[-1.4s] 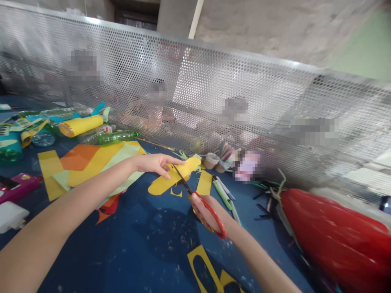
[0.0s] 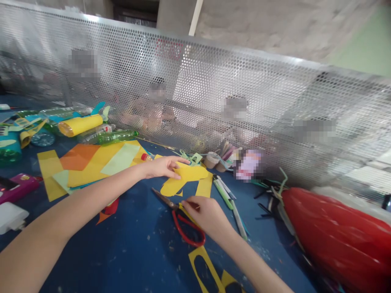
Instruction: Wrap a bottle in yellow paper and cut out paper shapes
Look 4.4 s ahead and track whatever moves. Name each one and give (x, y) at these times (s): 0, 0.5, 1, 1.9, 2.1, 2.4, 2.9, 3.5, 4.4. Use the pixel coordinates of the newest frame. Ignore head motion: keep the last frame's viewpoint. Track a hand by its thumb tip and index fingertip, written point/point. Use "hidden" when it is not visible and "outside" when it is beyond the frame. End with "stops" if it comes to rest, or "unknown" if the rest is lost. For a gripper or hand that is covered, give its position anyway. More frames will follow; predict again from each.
red and yellow scissors: (179, 214) (182, 218) (182, 218) (182, 218) (182, 218) (179, 213) (177, 213) (214, 200) (223, 216)
rounded yellow paper cutout: (172, 185) (182, 198) (205, 201) (192, 201) (187, 196) (171, 182) (168, 184) (169, 179) (185, 197)
rounded yellow paper cutout: (194, 173) (192, 184) (182, 184) (182, 196) (177, 192) (166, 179) (163, 181) (164, 177) (175, 198)
left hand: (180, 180)/(190, 164) (189, 188)/(191, 184) (184, 186)/(187, 185) (180, 199)/(185, 195) (172, 191)/(176, 190) (162, 178)/(162, 178) (156, 176)/(165, 173) (159, 174)/(166, 171) (175, 201)/(176, 195)
right hand: (183, 201)/(184, 207) (191, 190)/(192, 185) (201, 183)/(198, 181) (189, 195)/(188, 191) (190, 191)/(192, 198) (184, 214)/(185, 206) (190, 225)/(179, 200) (220, 205)/(212, 191) (188, 192)/(188, 183)

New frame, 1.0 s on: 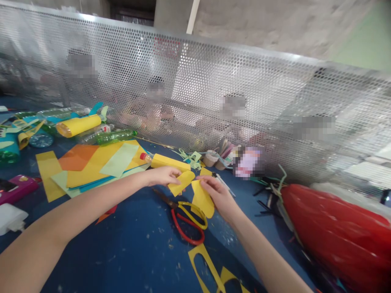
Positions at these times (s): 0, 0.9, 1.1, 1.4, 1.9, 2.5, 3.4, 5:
red and yellow scissors: (181, 215) (181, 215) (181, 215) (178, 211) (177, 211) (213, 198) (222, 213) (222, 213)
rounded yellow paper cutout: (203, 199) (190, 199) (186, 194) (170, 180) (167, 183) (168, 178) (183, 195) (181, 196)
rounded yellow paper cutout: (181, 182) (180, 195) (175, 191) (165, 178) (161, 180) (163, 176) (174, 197) (176, 196)
left hand: (184, 184)/(187, 183) (179, 197)/(184, 193) (171, 190)/(176, 189) (162, 177)/(161, 177) (155, 176)/(164, 172) (158, 173)/(165, 170) (174, 199)/(176, 194) (131, 151)/(131, 149)
right hand: (200, 181)/(197, 179) (188, 193)/(187, 189) (189, 189)/(191, 196) (183, 212)/(184, 204) (190, 223)/(179, 199) (219, 203)/(211, 190) (188, 190)/(187, 181) (180, 199)/(178, 193)

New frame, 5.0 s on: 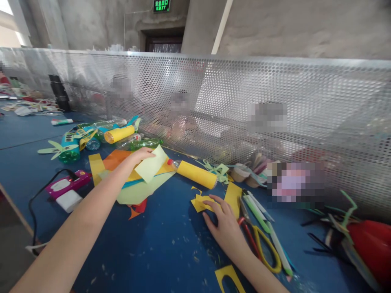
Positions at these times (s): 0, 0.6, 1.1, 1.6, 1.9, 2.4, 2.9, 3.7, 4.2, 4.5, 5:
light green paper rectangle: (152, 164) (199, 184) (200, 195) (203, 198) (203, 200) (196, 206) (196, 211) (146, 156) (149, 160) stops
orange paper sheet: (115, 159) (115, 159) (115, 159) (115, 159) (115, 159) (115, 159) (115, 159) (116, 161) (117, 162) (118, 163) (205, 193)
left hand: (160, 157)/(159, 156) (199, 176)/(203, 168) (203, 185)/(208, 187) (200, 183)/(207, 188) (200, 182)/(208, 187) (203, 186)/(208, 194) (204, 189)/(207, 190) (156, 149)/(156, 149) unknown
right hand: (206, 211)/(204, 204) (226, 200)/(224, 198) (215, 208)/(210, 202) (214, 214)/(210, 207) (216, 219)/(206, 205) (216, 210)/(210, 204) (213, 213)/(206, 203) (207, 217)/(200, 209) (204, 218)/(196, 210) (205, 219)/(196, 212) (226, 206)/(226, 198)

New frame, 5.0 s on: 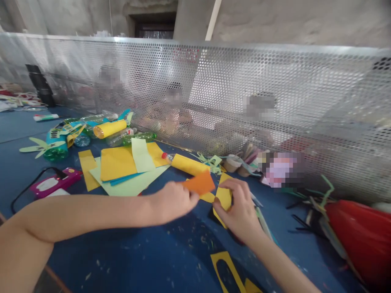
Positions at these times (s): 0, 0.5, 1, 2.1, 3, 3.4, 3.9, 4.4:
orange paper sheet: (199, 184) (194, 222) (204, 222) (199, 222) stops
left hand: (182, 194)/(188, 196) (185, 238)/(188, 237) (181, 214)/(178, 216) (183, 219)/(184, 209) (181, 218)/(185, 207) (181, 218)/(184, 206) (214, 272)/(212, 239) outside/(209, 245)
right hand: (218, 195)/(219, 187) (210, 252)/(205, 243) (223, 236)/(225, 230) (220, 234)/(219, 235) stops

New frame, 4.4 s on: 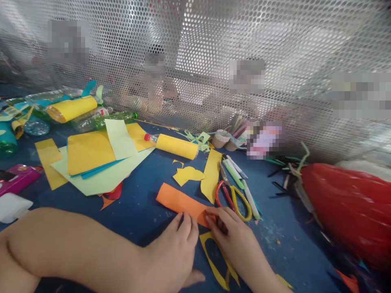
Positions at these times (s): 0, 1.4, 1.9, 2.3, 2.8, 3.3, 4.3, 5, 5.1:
orange paper sheet: (186, 204) (188, 205) (188, 205) (187, 205) (187, 206) (185, 206) (198, 209) (194, 210) (197, 204)
left hand: (205, 273)/(197, 226) (205, 266)/(196, 230) (197, 260)/(183, 221) (183, 234)/(172, 212) (175, 229)/(164, 209) (172, 231)/(160, 206) (197, 206)/(179, 192) (187, 210)/(189, 208) (193, 211)/(194, 206)
right hand: (211, 215)/(205, 213) (207, 229)/(199, 229) (210, 229)/(205, 234) (210, 229)/(207, 237) (210, 229)/(210, 238) (219, 231)/(218, 243) (207, 230)/(197, 220) (215, 219)/(219, 209) (221, 217)/(223, 206)

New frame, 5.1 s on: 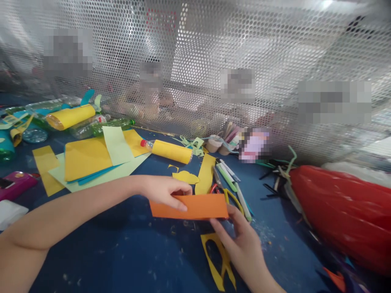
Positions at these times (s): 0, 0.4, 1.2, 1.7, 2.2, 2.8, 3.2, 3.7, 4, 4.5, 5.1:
red and yellow scissors: (222, 190) (222, 190) (222, 190) (222, 190) (222, 190) (222, 190) (222, 193) (243, 175) (222, 195) (215, 200) (215, 200)
orange paper sheet: (189, 207) (194, 227) (198, 215) (197, 215) (197, 205) (197, 195) (195, 189) (184, 143) (182, 135) (189, 139) (190, 141)
left hand: (185, 212)/(186, 207) (201, 215)/(201, 208) (201, 217)/(203, 198) (201, 210)/(205, 203) (198, 201)/(202, 194) (192, 186)/(195, 190) (187, 184)/(191, 183) (178, 147)/(179, 145) (176, 138)/(177, 136) (183, 141)/(183, 139) (184, 143)/(186, 140)
right hand: (213, 218)/(214, 208) (220, 209)/(217, 209) (211, 216)/(207, 209) (212, 216)/(209, 209) (211, 214)/(207, 208) (218, 204)/(215, 199) (217, 196)/(227, 201) (233, 171)/(221, 177) (220, 187)/(204, 198) (207, 199)/(206, 207) (207, 199)/(204, 208)

